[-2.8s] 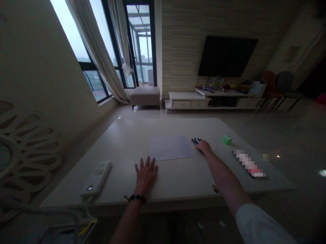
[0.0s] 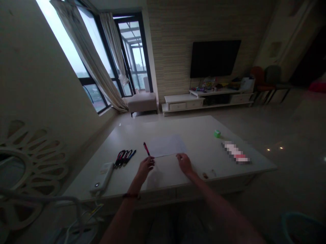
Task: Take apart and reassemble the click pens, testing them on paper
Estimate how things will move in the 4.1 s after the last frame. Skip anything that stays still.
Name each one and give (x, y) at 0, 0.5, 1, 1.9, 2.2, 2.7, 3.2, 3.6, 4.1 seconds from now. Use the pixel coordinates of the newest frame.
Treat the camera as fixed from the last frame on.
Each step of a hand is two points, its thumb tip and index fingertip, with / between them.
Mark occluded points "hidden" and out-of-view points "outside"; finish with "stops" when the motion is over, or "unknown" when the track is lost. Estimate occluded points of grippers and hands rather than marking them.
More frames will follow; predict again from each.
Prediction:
red click pen barrel: (147, 150) (164, 164) (161, 162) stops
black pen grip section: (151, 159) (169, 163) (164, 160) (164, 161) (164, 158) stops
left hand: (150, 156)/(154, 158) (162, 165)/(163, 159) (162, 164)/(161, 164) (161, 163)/(160, 166) (160, 162)/(160, 163) stops
right hand: (177, 154)/(175, 156) (164, 165)/(166, 167) (166, 155)/(166, 164) (166, 156)/(166, 163) (164, 156)/(165, 159) (164, 158)/(165, 160) (164, 157)/(165, 158) stops

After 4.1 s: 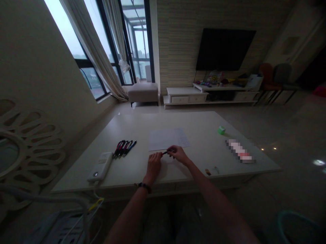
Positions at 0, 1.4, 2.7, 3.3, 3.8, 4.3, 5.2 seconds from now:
red click pen barrel: (162, 155) (161, 154) (161, 154) (163, 158) (164, 157) (158, 161) (157, 157)
black pen grip section: (166, 152) (172, 150) stops
thin ink refill: hidden (165, 152) (166, 151) (169, 159) stops
left hand: (161, 157)/(163, 156) (160, 157)/(161, 156) (160, 158)/(161, 157) (165, 160)/(166, 160) (165, 160)/(166, 157) (144, 164)/(145, 160) (157, 159)/(160, 157)
right hand: (166, 152)/(167, 151) (175, 152)/(174, 149) (172, 153)/(171, 150) (173, 161)/(172, 160) (177, 159)/(176, 157) (203, 158)/(203, 155) (175, 158)/(176, 157)

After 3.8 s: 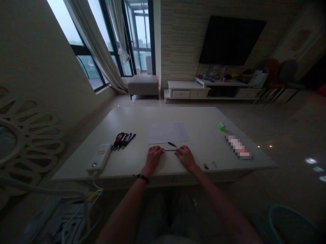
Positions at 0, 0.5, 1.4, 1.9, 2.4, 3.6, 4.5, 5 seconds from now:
red click pen barrel: (162, 150) (156, 154) (155, 150) (156, 149) (159, 152) stops
thin ink refill: (170, 150) (170, 151) (169, 150) (164, 149) stops
left hand: (163, 153)/(164, 151) (143, 156)/(143, 153) (156, 152)/(158, 150) (156, 152)/(159, 151) (158, 154)/(162, 153) stops
right hand: (175, 153)/(175, 151) (201, 152)/(201, 150) (173, 151)/(174, 151) (170, 150)/(171, 150) (168, 151)/(168, 152) (171, 149)/(169, 147) (166, 149)/(165, 149) (173, 145)/(174, 144)

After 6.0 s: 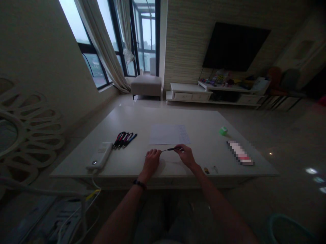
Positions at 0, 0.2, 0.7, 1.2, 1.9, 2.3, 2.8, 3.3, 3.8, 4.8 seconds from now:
red click pen barrel: (159, 152) (161, 153) (160, 154) (160, 155) (161, 155) (161, 155) (160, 156) (172, 158) (199, 137) (189, 124)
black pen grip section: (172, 149) (168, 151) (165, 153) (165, 153) (165, 154) (165, 155) (165, 156) (166, 150) (191, 146) (183, 127)
left hand: (158, 155)/(161, 154) (160, 156)/(162, 155) (162, 157)/(163, 154) (162, 157)/(163, 156) (163, 158)/(164, 155) (162, 158)/(164, 154) (161, 158)/(164, 155) (167, 149)/(169, 151) unknown
right hand: (175, 149)/(175, 148) (171, 151)/(170, 150) (166, 152)/(167, 154) (168, 150)/(169, 158) (167, 151)/(170, 159) (166, 152)/(169, 160) (166, 153)/(170, 160) (171, 164)/(170, 154) (204, 132)/(200, 138) (189, 121)/(183, 125)

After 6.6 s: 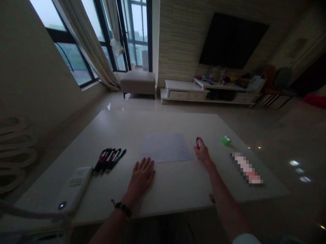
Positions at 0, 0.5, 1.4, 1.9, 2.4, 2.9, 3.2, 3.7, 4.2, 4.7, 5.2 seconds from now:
black pen grip section: (191, 149) (204, 154) stops
blue click pen barrel: (122, 155) (122, 155) (160, 183) (168, 183) (164, 180) (162, 178) (163, 180) (162, 179) (163, 177) (161, 178) (160, 178)
black pen grip section: hidden hidden (173, 188) (176, 190) (171, 186) (168, 182) (169, 183) (169, 182) (171, 179) (182, 176) (173, 167)
left hand: (154, 172)/(155, 161) (119, 163)/(118, 160) (167, 194)/(164, 187) (171, 195)/(169, 194) (165, 186)/(165, 187) (162, 184)/(163, 182) (163, 185)/(164, 183) (163, 185)/(164, 183) (160, 185)/(165, 177) (160, 185)/(163, 181) (160, 185)/(163, 181)
right hand: (195, 146)/(198, 138) (207, 155)/(208, 153) (176, 181)/(178, 189) (179, 178)/(180, 192) (174, 182)/(172, 188) (169, 182)/(171, 183) (169, 181)/(170, 182) (169, 182)/(170, 182) (172, 178)/(173, 174) (185, 174)/(183, 172) (176, 165)/(174, 163)

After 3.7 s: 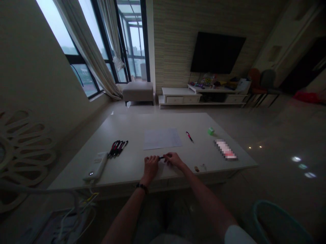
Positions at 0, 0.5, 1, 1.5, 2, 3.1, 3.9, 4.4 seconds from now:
black pen grip section: (163, 157) (164, 156) (173, 153) (167, 150) (169, 152) (168, 148) stops
left hand: (159, 160)/(160, 160) (157, 161)/(161, 156) (157, 161)/(160, 159) (157, 161)/(159, 159) (158, 162)/(160, 160) (160, 162)/(162, 160) (156, 159)/(155, 153) (141, 161)/(141, 156)
right hand: (163, 156)/(164, 158) (165, 155)/(166, 154) (175, 152)/(174, 152) (169, 149)/(168, 148) (170, 155)/(170, 155) (168, 159)/(167, 158) (191, 154)/(190, 152) (198, 155)/(197, 153)

